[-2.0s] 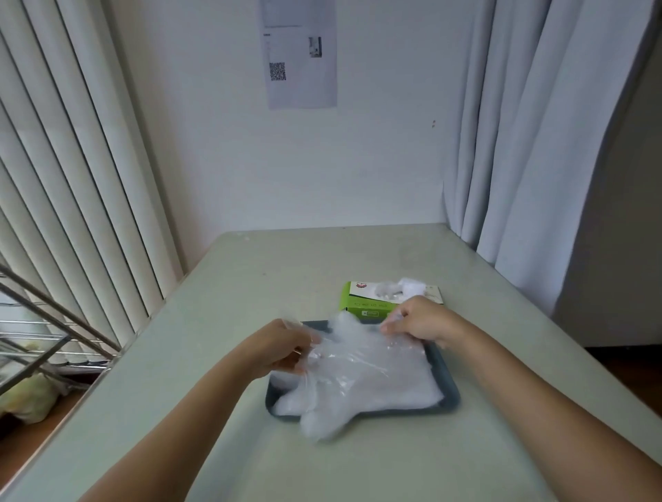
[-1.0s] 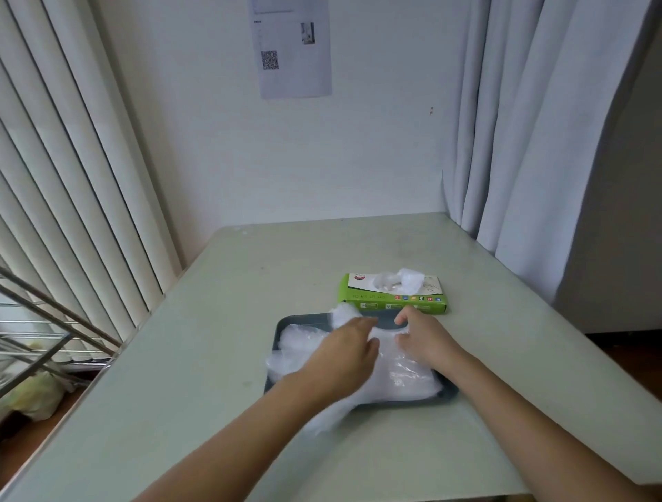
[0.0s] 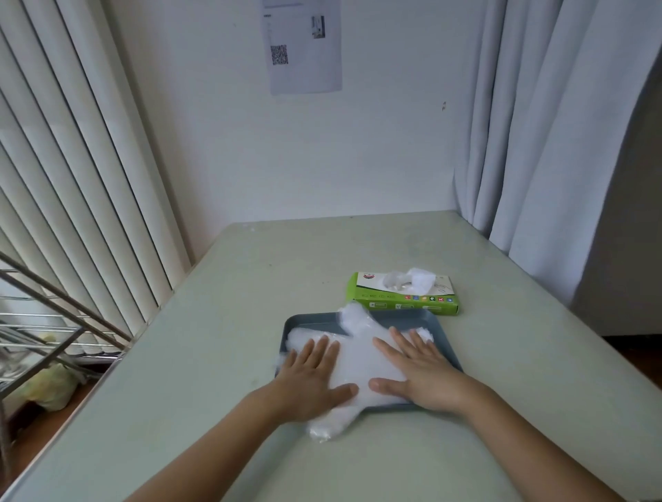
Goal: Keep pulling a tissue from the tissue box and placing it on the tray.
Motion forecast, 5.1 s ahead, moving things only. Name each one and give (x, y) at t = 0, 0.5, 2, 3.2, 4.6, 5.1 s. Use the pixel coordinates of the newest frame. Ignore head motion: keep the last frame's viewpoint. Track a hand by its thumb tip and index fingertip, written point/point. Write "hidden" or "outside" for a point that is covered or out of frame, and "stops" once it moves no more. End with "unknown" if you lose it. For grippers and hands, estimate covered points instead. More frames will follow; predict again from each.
clear plastic glove: (358, 371) (371, 373) stops
clear plastic glove: (418, 279) (418, 279) (417, 267) (419, 254) (401, 295) (402, 295)
left hand: (355, 385)/(336, 339) (322, 361)/(311, 334) (413, 261)/(414, 260) (405, 302)/(408, 294) (388, 301)/(392, 270) (360, 268)/(373, 277)
right hand: (369, 382)/(374, 335) (393, 347)/(393, 328) (419, 263)/(422, 263) (438, 244)/(433, 235) (421, 250)/(426, 252) (419, 244)/(418, 255)

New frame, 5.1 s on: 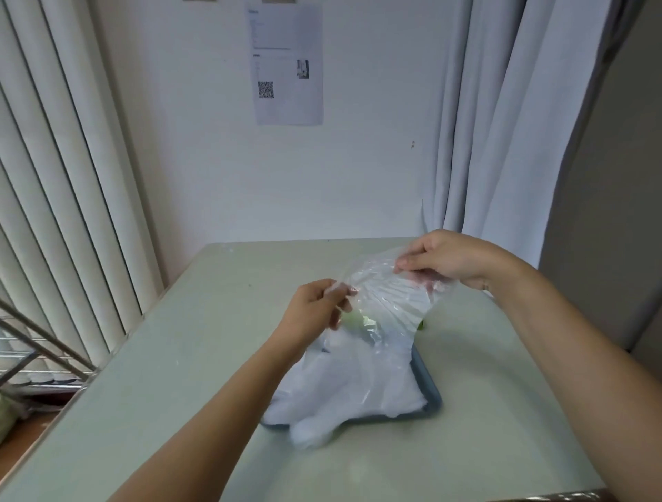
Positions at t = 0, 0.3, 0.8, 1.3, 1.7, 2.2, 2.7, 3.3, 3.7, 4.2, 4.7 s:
clear plastic glove: (381, 311) (345, 325) (341, 380) (335, 373) (330, 374) (334, 383) (334, 382) (348, 386) stops
clear plastic glove: hidden hidden hidden hidden hidden hidden hidden hidden hidden (361, 299) (378, 290)
left hand: (342, 287)/(354, 295) (326, 299)/(324, 311) (305, 351)/(303, 353) (373, 373)/(368, 349) (372, 380)/(368, 351) (314, 408)/(297, 351) (282, 329)/(287, 311) (357, 366)/(351, 333) (331, 334)/(313, 341) (353, 310)/(346, 292) (360, 316)/(355, 304)
right hand: (394, 266)/(394, 275) (390, 294)/(392, 312) (392, 355)/(403, 369) (391, 355)/(402, 367) (380, 364)/(362, 346) (359, 397)/(363, 348) (364, 399)/(366, 361) (367, 399)/(366, 358) (370, 356)/(370, 349) (368, 313)/(374, 306) (393, 266)/(392, 272)

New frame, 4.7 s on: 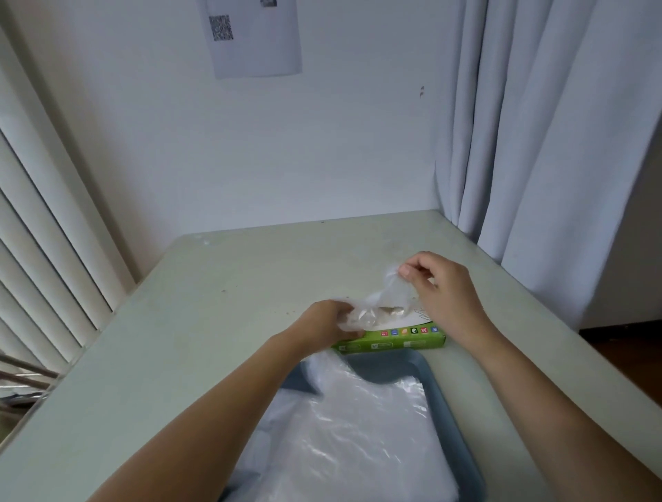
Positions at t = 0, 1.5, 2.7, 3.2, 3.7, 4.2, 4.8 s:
clear plastic glove: (383, 303) (366, 294) (375, 300) (373, 296) (366, 303) (362, 266) (344, 335)
left hand: (360, 333)/(354, 313) (335, 308)/(326, 285) (375, 290)/(368, 300) (317, 285)/(332, 295) (331, 267)/(349, 286) (293, 189)/(318, 201) (331, 309)/(316, 277)
right hand: (403, 268)/(402, 277) (378, 265)/(382, 274) (363, 283)/(368, 283) (423, 271)/(426, 269) (394, 317)/(374, 303) (403, 285)/(392, 280) (390, 312)/(386, 313)

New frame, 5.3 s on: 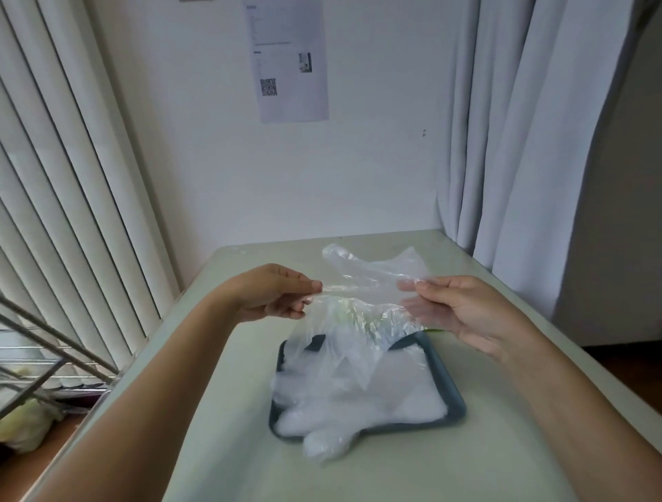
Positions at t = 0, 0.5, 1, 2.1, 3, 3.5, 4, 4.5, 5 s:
clear plastic glove: (357, 316) (352, 388) stops
clear plastic glove: hidden (392, 287) (392, 287) (392, 287) (392, 287) (388, 282) (392, 272) (389, 241) (396, 231)
left hand: (321, 289)/(317, 298) (324, 350)/(314, 353) (360, 330)/(355, 311) (338, 416)/(321, 354) (359, 293)/(352, 277) (370, 303)/(365, 289) (357, 270)/(359, 272) (348, 212)/(347, 214) (382, 228)/(357, 227)
right hand: (415, 288)/(401, 287) (417, 376)/(424, 384) (418, 386)/(432, 388) (395, 416)/(397, 350) (389, 304)/(385, 301) (391, 308)/(402, 302) (401, 311)/(414, 305) (397, 314)/(419, 284) (366, 246)/(379, 217)

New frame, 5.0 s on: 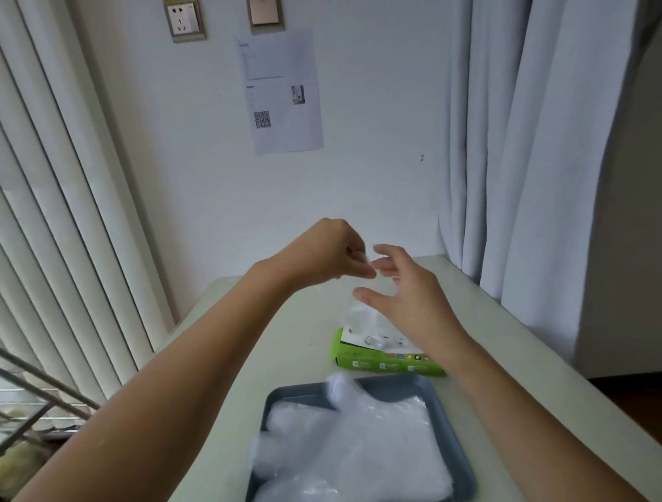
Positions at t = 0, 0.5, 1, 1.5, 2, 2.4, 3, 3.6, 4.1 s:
clear plastic glove: (367, 300) (352, 370) (316, 465) (333, 410) (310, 395) (294, 418) (282, 432) (301, 427) (325, 421)
left hand: (371, 270)/(343, 270) (375, 301)/(361, 289) (355, 322)/(347, 330) (319, 279)/(327, 290) (288, 308)/(296, 313) (271, 339)/(287, 356) (281, 328)/(312, 327) (273, 309)/(255, 297) (323, 328)/(349, 351)
right hand: (354, 291)/(368, 258) (382, 313)/(376, 301) (429, 359)/(407, 316) (422, 271)/(412, 281) (378, 347)/(381, 346) (400, 340)/(390, 311) (314, 447)/(335, 327) (358, 286)/(354, 304) (386, 287)/(361, 304)

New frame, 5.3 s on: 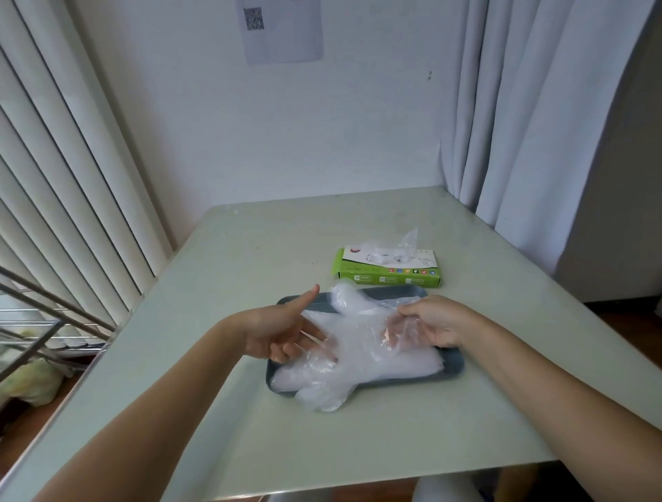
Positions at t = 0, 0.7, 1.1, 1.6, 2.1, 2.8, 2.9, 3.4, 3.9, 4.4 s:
clear plastic glove: (354, 344) (353, 340) (352, 337) (363, 332) (352, 333) (355, 358) stops
clear plastic glove: (393, 252) (393, 252) (393, 252) (393, 252) (393, 252) (393, 252) (393, 252) (399, 243) (410, 208) (449, 253)
left hand: (321, 287)/(330, 349) (318, 354)/(319, 412) (296, 277)/(295, 296) (382, 350)/(360, 311) (379, 358)/(343, 310) (333, 284)/(322, 268) (344, 268)/(335, 253) (379, 270)/(375, 258) (374, 273)/(375, 262) (398, 177)/(416, 202)
right hand: (399, 310)/(391, 325) (395, 313)/(384, 323) (395, 315)/(388, 328) (407, 315)/(400, 324) (361, 337)/(361, 308) (413, 255)/(420, 249) (417, 245)/(427, 242) (403, 242)/(411, 247) (428, 170)/(430, 178) (411, 196)/(404, 188)

